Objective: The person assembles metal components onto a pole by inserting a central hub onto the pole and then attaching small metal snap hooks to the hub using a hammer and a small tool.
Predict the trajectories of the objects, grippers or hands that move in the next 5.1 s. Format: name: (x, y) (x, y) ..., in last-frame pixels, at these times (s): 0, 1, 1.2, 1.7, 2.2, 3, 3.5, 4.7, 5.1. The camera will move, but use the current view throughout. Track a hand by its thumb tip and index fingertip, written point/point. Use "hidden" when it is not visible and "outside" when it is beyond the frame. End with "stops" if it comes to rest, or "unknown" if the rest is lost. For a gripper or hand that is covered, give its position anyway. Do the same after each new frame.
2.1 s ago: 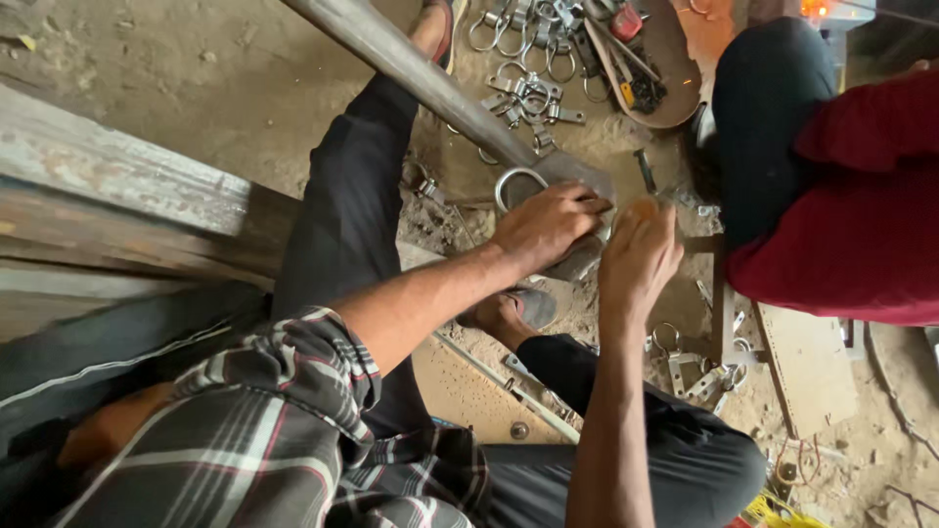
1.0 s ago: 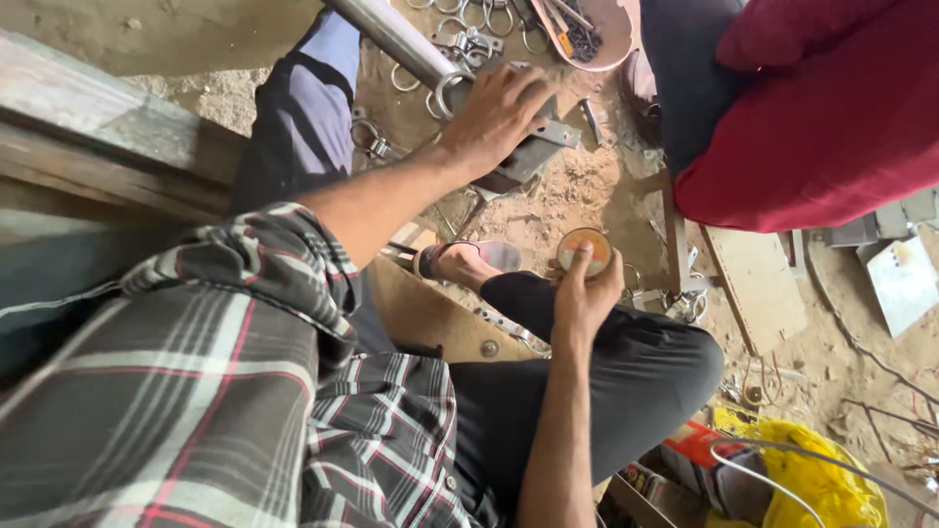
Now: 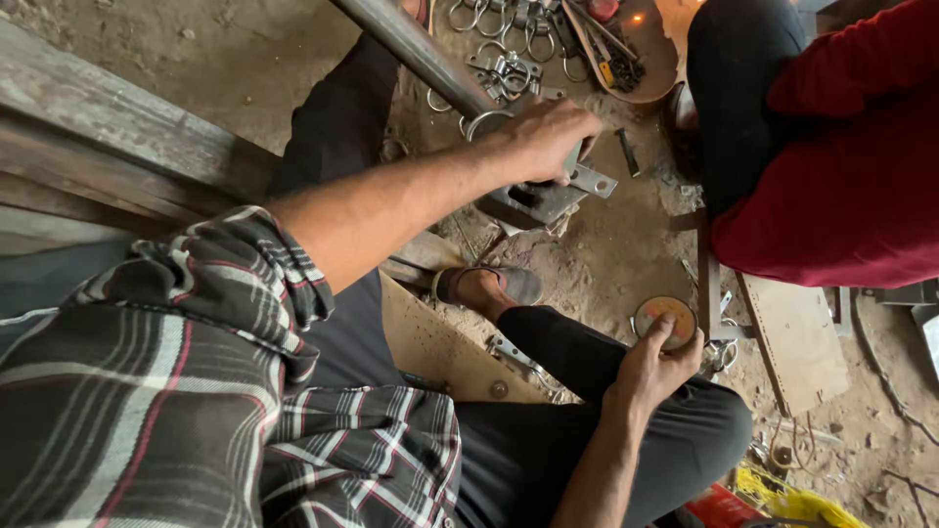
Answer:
steel ring clamp with flat tab: (540, 155) (535, 147) (531, 147) (536, 132) (541, 138) (555, 139) (547, 149) (551, 150) (553, 156)
round orange abrasive disc: (665, 323) (667, 311) (648, 302) (643, 222) hidden hidden hidden hidden hidden
pale green sanding pad: (571, 155) (569, 152) (562, 158) (555, 99) (578, 104) (576, 131) (549, 131) (579, 174) (586, 179)
left hand: (566, 182)/(586, 143) (574, 162)/(566, 150) (572, 165)/(580, 144) (568, 97)/(574, 91) (588, 105)/(589, 62) (560, 175)/(590, 128) (562, 172)/(578, 115) (576, 200)/(595, 149) (580, 200)/(596, 157)
right hand: (669, 314)/(676, 310) (672, 305)/(679, 301) (648, 295)/(649, 290) (624, 218)/(643, 203) (611, 179)/(616, 169) (613, 184)/(618, 180) (618, 176)/(620, 175) (619, 182)/(630, 184) (621, 186)/(633, 183)

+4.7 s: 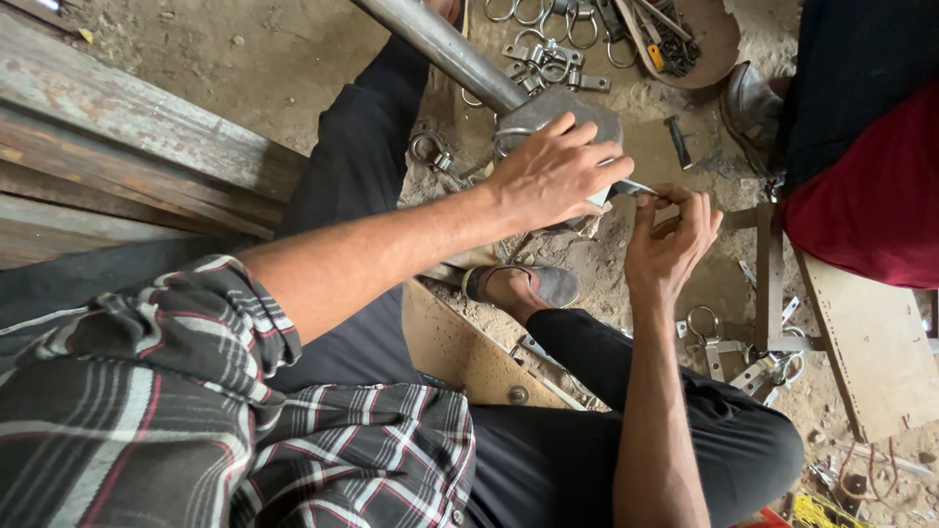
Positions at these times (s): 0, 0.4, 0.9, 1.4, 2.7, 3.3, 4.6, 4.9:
steel ring clamp with flat tab: (571, 161) (573, 168) (577, 167) (564, 164) (578, 143) (570, 147) stops
pale green sanding pad: (600, 186) (608, 191) (616, 192) (598, 189) (617, 159) (592, 171) hidden hidden
left hand: (597, 213)/(618, 160) (602, 214)/(619, 169) (604, 217)/(617, 184) (587, 218)/(597, 191) (610, 185)/(621, 168) (579, 191)/(605, 165) (600, 162)/(598, 167) (600, 164)/(597, 170)
right hand: (644, 196)/(656, 198) (646, 199)/(659, 197) (650, 199)/(664, 197) (636, 201)/(649, 202) (640, 192)/(651, 200) (620, 200)/(637, 202) (657, 164)/(658, 165) (652, 154)/(656, 155)

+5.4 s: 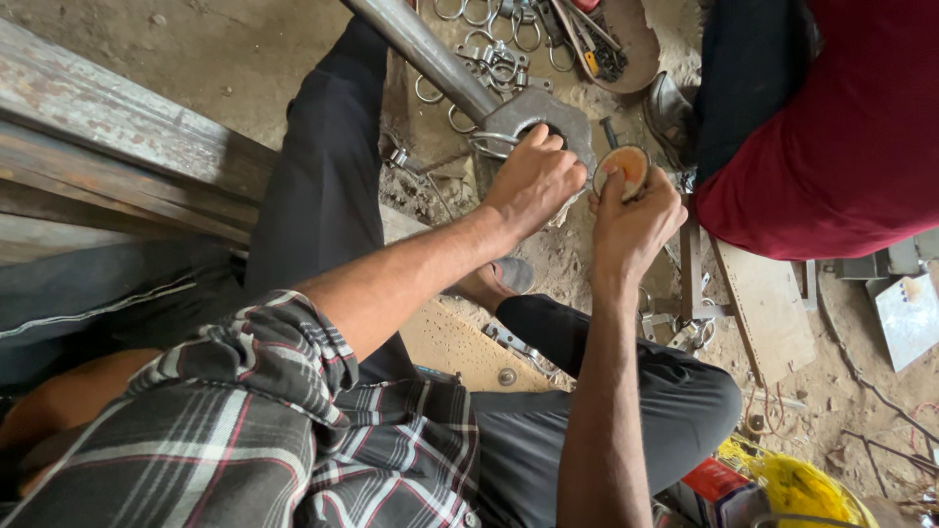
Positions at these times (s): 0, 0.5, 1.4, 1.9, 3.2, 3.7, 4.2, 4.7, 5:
round orange abrasive disc: (621, 173) (621, 192) (620, 166) (620, 169) (622, 168) (617, 168) (607, 228) (628, 248) (618, 242)
left hand: (558, 168)/(553, 185) (563, 176)/(560, 184) (590, 177)/(556, 195) (583, 170)/(547, 190) (577, 180)/(556, 194) (571, 178)/(552, 190) (557, 168)/(554, 173) (542, 173)/(551, 173) (571, 174)/(562, 162)
right hand: (620, 170)/(621, 175) (617, 192)/(621, 197) (614, 163)/(627, 170) (615, 169)/(652, 154) (617, 171)/(632, 170) (609, 169)/(637, 158) (603, 224)/(607, 224) (625, 237)/(621, 243) (620, 231)/(618, 225)

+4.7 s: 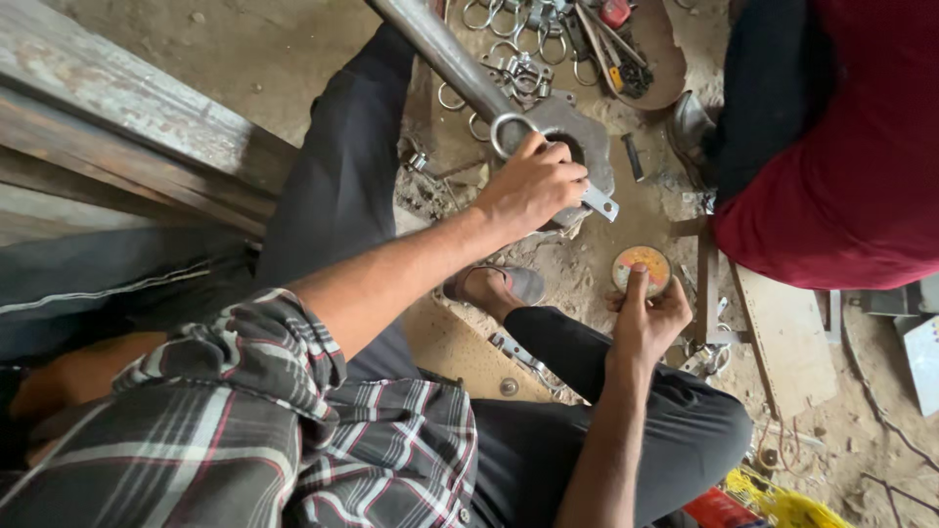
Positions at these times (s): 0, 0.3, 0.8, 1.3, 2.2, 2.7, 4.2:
steel ring clamp with flat tab: (555, 169) (559, 161) (568, 164) (562, 163) (581, 154) (573, 159) (587, 153)
round orange abrasive disc: (641, 273) (632, 266) (640, 239) (633, 221) stops
pale green sanding pad: hidden hidden hidden (585, 181) (600, 168) (601, 180) (616, 178)
left hand: (562, 192)/(571, 193) (591, 196)/(583, 183) (600, 197)/(593, 169) (596, 208)/(593, 166) (613, 193)/(607, 170) (594, 195)/(597, 177) (608, 198)/(607, 176)
right hand: (639, 262)/(635, 268) (635, 256)/(633, 250) (641, 232)/(644, 221) (630, 216)/(642, 186) (647, 205)/(654, 183) (644, 212)/(653, 185) (650, 206)/(653, 190)

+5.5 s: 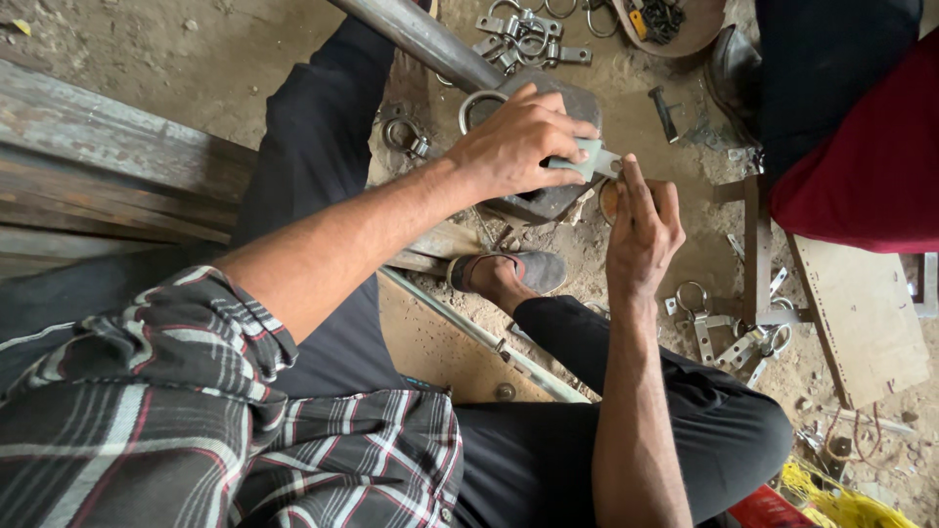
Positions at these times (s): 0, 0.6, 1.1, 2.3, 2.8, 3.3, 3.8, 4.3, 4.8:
round orange abrasive disc: (616, 199) (660, 218) (646, 177) (632, 137) (624, 166) (628, 142) (629, 158) (623, 161) (621, 144)
pale green sanding pad: (577, 158) (576, 159) (582, 158) (589, 157) (589, 140) (591, 158) (589, 160) stops
left hand: (577, 187)/(573, 166) (579, 186)/(574, 167) (584, 187)/(584, 165) (590, 185)/(568, 171) (590, 165)/(581, 163) (590, 183)/(570, 167) stops
right hand: (624, 185)/(633, 153) (690, 190)/(685, 179) (649, 168)/(655, 173) (627, 138)/(639, 140) (618, 163)/(626, 176) (623, 131)/(658, 126) (618, 149)/(639, 151) (613, 156)/(632, 153) (617, 140)/(630, 150)

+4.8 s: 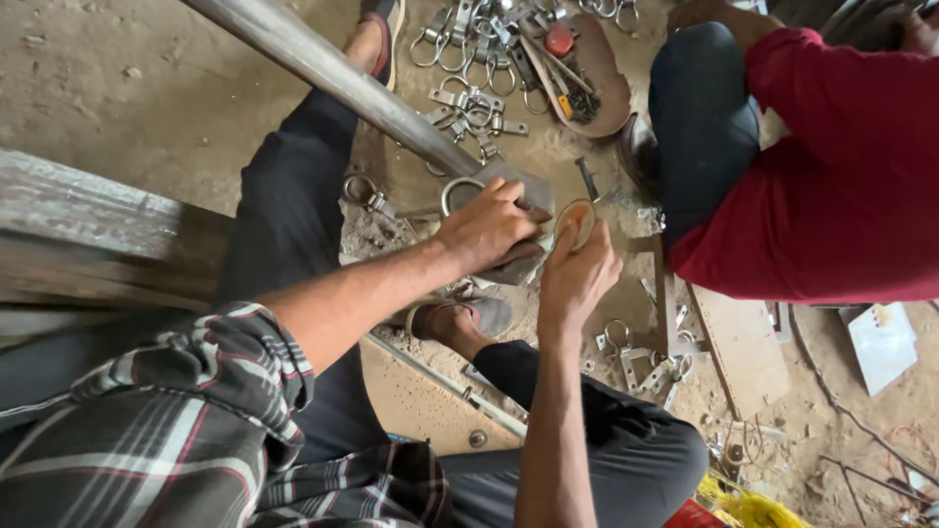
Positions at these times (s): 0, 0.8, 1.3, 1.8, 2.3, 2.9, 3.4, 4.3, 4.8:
round orange abrasive disc: (574, 226) (578, 247) (575, 238) (592, 309) (585, 303) (588, 296) (581, 267) (573, 230) (568, 239)
right hand: (571, 223)/(580, 230) (573, 243)/(589, 235) (572, 234)/(586, 234) (592, 304)/(586, 311) (589, 298)/(579, 299) (587, 297)/(583, 294) (578, 270)/(577, 272) (570, 225)/(573, 244) (561, 234)/(562, 260)

